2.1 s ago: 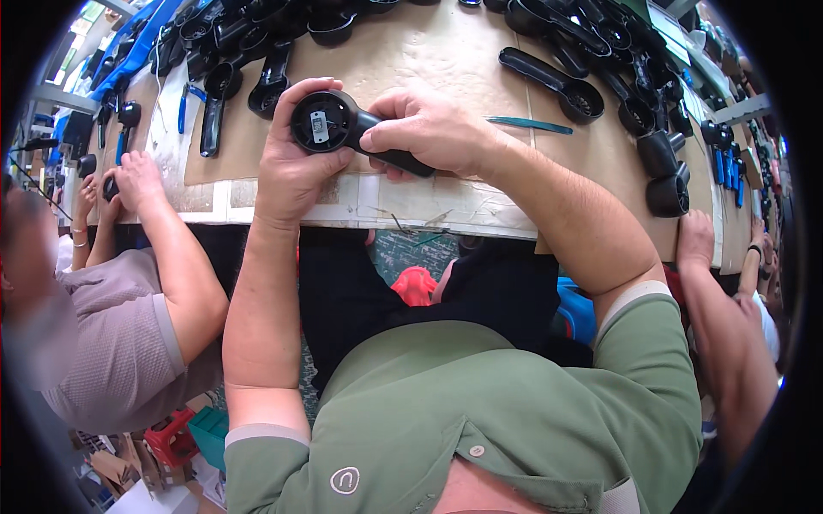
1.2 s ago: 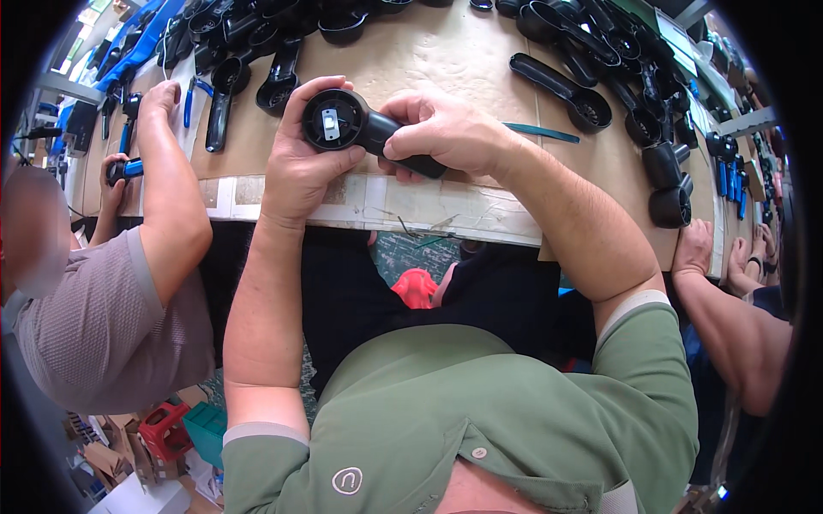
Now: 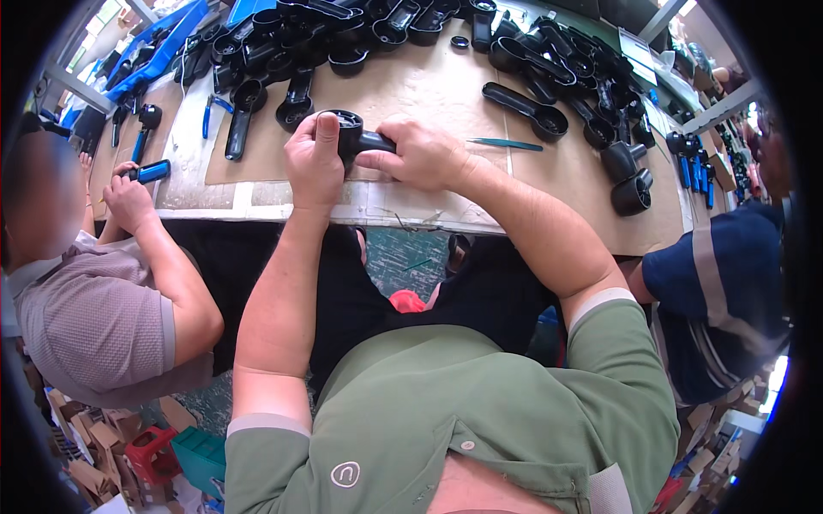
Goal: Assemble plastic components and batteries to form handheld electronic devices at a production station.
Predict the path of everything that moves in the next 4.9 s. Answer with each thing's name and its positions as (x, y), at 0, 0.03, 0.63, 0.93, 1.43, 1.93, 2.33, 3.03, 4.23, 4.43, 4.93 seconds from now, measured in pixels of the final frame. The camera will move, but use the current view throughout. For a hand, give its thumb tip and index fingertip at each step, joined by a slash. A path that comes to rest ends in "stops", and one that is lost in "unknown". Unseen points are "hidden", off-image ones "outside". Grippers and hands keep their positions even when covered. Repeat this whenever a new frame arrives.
black handheld fan body: (358, 137) (359, 137) (359, 140) (367, 134) (408, 174) (419, 153) (453, 146) (418, 142) (370, 133) (358, 135) (347, 135)
black plastic cover shell: hidden hidden hidden (350, 146) (390, 215) (394, 154) (359, 142) (375, 94) stops
blue cylindrical battery: hidden hidden hidden hidden hidden (415, 141) (428, 126) stops
left hand: (330, 114)/(339, 124) (331, 114)/(340, 125) (308, 106)/(341, 113) (335, 141)/(357, 130) (384, 188)/(397, 172) (370, 158)/(391, 157) (317, 147)/(348, 144) (413, 174)/(397, 124) (358, 148)/(371, 140) (341, 147)/(358, 139) (321, 144)/(348, 139)
right hand: (365, 161)/(387, 155) (365, 161)/(388, 158) (373, 145)/(381, 114) (408, 119)/(440, 77) (405, 185)/(401, 195) (431, 142)/(420, 169) (470, 139)/(451, 157) (419, 160)/(407, 140) (398, 181)/(395, 171) (395, 175)/(391, 162) (360, 137)/(359, 137)

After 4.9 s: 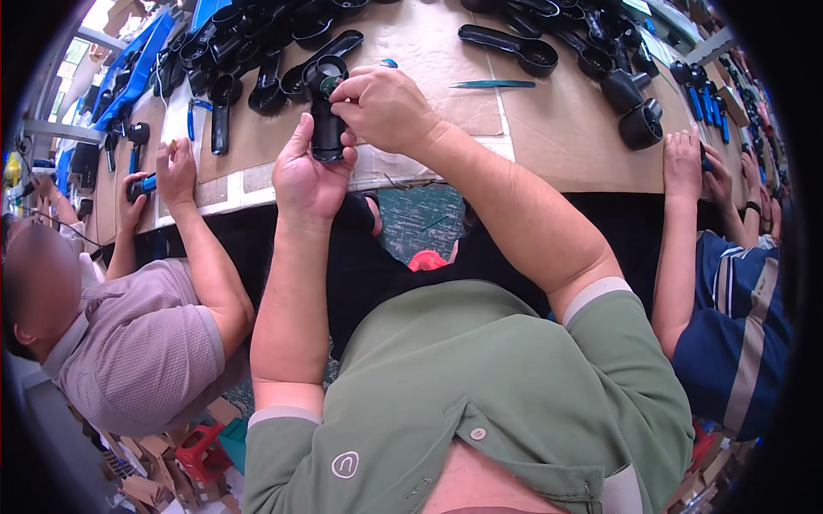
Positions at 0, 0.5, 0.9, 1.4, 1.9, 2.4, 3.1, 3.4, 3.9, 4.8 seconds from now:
black handheld fan body: (327, 105) (325, 108) (323, 107) (326, 100) (323, 105) (326, 105) (330, 105) (332, 106) (341, 97) (336, 73)
teal tweezers: (495, 84) (495, 84) (495, 84) (495, 84) (495, 84) (495, 84) (495, 84) (495, 84) (495, 84) (450, 99)
left hand: (303, 119)/(329, 109) (306, 118)/(329, 109) (303, 115)/(328, 105) (304, 109)/(321, 100) (305, 110)/(329, 102) (306, 109)/(331, 102) (310, 107)/(333, 102) (313, 106)/(334, 101) (324, 108)/(342, 100) (339, 109)/(333, 85)
right hand: (340, 105)/(340, 105) (341, 109)/(339, 109) (340, 110)/(335, 104) (346, 92)/(334, 87) (341, 98)/(335, 92) (342, 98)/(336, 92) (345, 95)/(343, 90) (346, 96)/(346, 93) (360, 95)/(350, 94) (449, 91)/(453, 88)

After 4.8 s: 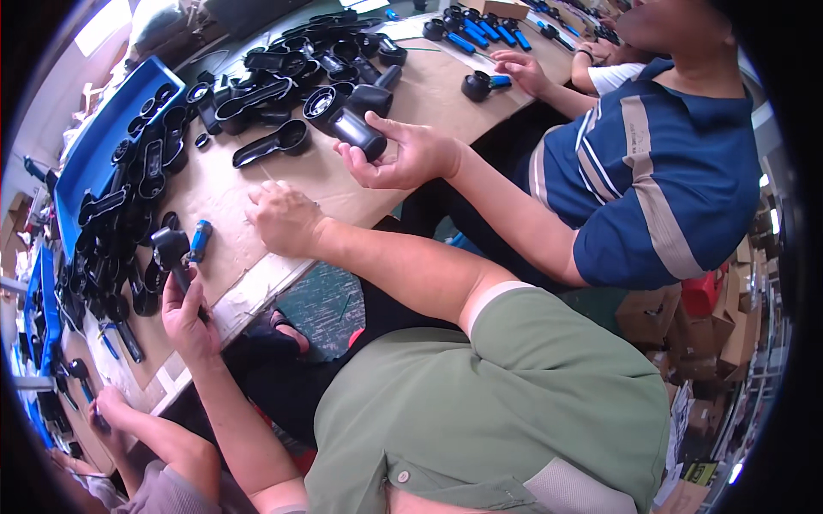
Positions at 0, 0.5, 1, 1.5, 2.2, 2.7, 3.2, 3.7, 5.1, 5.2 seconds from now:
black handheld fan body: (174, 258) (185, 264) (190, 266) (213, 270) (223, 280) (228, 271) (226, 282) (218, 279) (212, 268) (211, 268)
teal tweezers: (246, 229) (232, 253) (214, 268) hidden hidden hidden hidden (224, 243) hidden hidden
left hand: (191, 285)/(179, 267) (207, 290)/(181, 274) (213, 288)/(185, 271) (231, 295)/(204, 286) (205, 300)/(231, 287) (212, 292)/(239, 276) (212, 302)/(234, 287) (201, 297)/(219, 278) (204, 282)/(211, 277) (204, 282)/(210, 277)
right hand: (253, 216)/(255, 211) (238, 254)/(227, 247) (234, 272)/(237, 277) (218, 257)/(224, 230) (219, 277)/(207, 238) (223, 277)/(208, 238) (226, 284)/(207, 244) (239, 250)/(230, 243) (241, 265)/(244, 264) (245, 269)/(246, 269)

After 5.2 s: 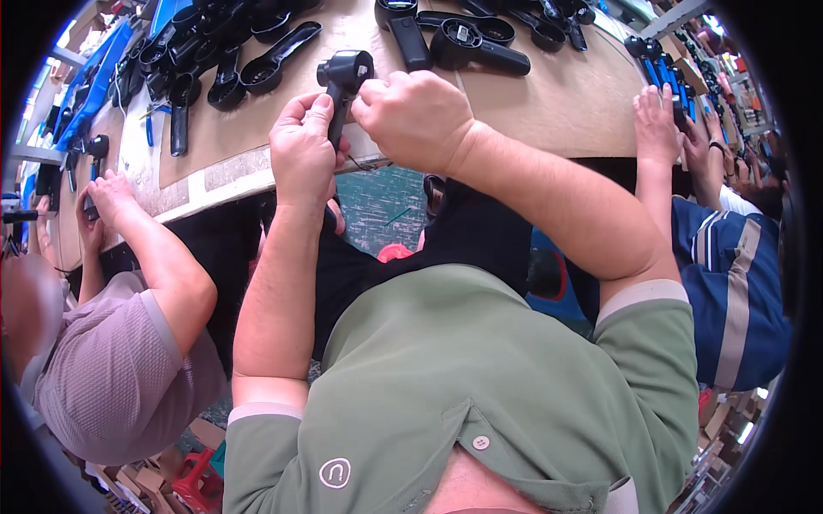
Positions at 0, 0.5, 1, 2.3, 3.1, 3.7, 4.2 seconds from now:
black handheld fan body: (339, 90) (340, 89) (345, 89) (338, 90) (353, 94) (358, 93) (351, 91)
teal tweezers: hidden hidden (358, 112) hidden hidden hidden (395, 142)
right hand: (380, 112)/(381, 113) (380, 116)/(382, 115) (376, 123)/(378, 130) (351, 126)/(349, 139) (377, 119)/(378, 123) (380, 123)/(380, 126) (361, 116)/(355, 122)

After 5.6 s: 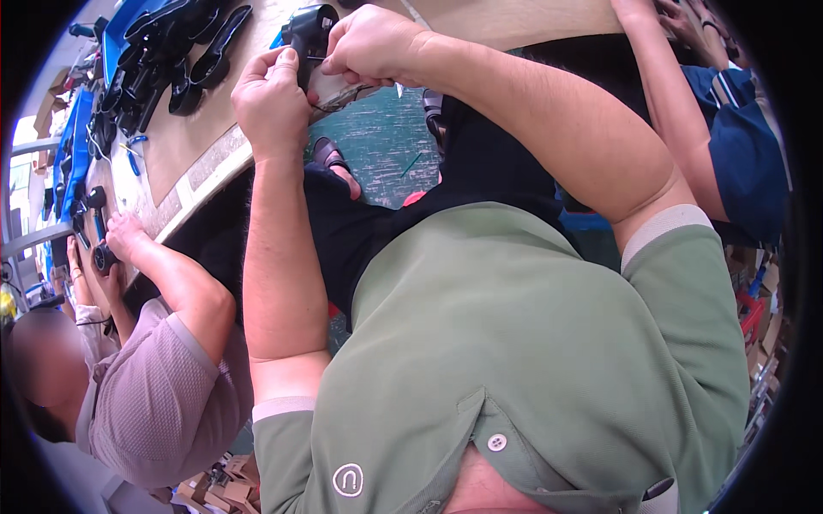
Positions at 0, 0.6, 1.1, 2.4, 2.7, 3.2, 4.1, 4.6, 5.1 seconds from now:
black handheld fan body: (306, 45) (306, 40) (304, 42) (306, 40) (310, 38) (308, 40) (261, 64) (237, 71) (231, 77)
teal tweezers: (318, 59) (335, 58) (351, 57) hidden hidden hidden (417, 12) stops
left hand: (287, 49)/(297, 49) (289, 51)/(297, 52) (286, 54)/(293, 54) (289, 52)/(296, 55) (292, 50)/(299, 51) (285, 54)/(294, 55) (234, 82)/(253, 66) (214, 100)/(250, 77) (216, 111)/(255, 86)
right hand: (329, 63)/(330, 65) (330, 59)/(331, 66) (325, 50)/(325, 62) (344, 63)/(344, 66) (334, 60)/(336, 66) (327, 61)/(332, 73) (334, 36)/(321, 19) (273, 72)/(257, 29) (265, 66)/(243, 30)

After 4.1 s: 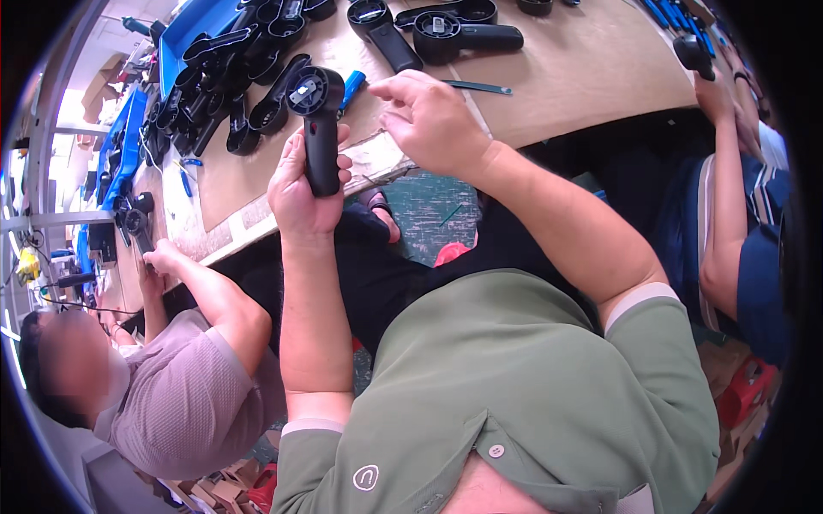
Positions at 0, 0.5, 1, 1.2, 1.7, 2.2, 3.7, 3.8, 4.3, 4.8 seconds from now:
black handheld fan body: (319, 125) (296, 130) (291, 138) (302, 147) (306, 151) (312, 149) (315, 150) (314, 152) (314, 149) (314, 120)
left hand: (293, 140)/(311, 124) (273, 155)/(309, 138) (275, 167)/(313, 148) (278, 170)/(314, 153) (281, 166)/(314, 147) (282, 167)/(308, 153) (286, 160)/(314, 155) (286, 161)/(313, 156) (287, 160)/(313, 156) (329, 147)/(313, 145)
right hand: (389, 110)/(378, 90) (330, 135)/(316, 90) (323, 132)/(304, 93) (328, 132)/(306, 103) (341, 158)/(321, 147) (344, 156)/(323, 151) (345, 157)/(324, 152) (344, 158)/(325, 153) (345, 158)/(327, 152) (355, 170)/(322, 157)

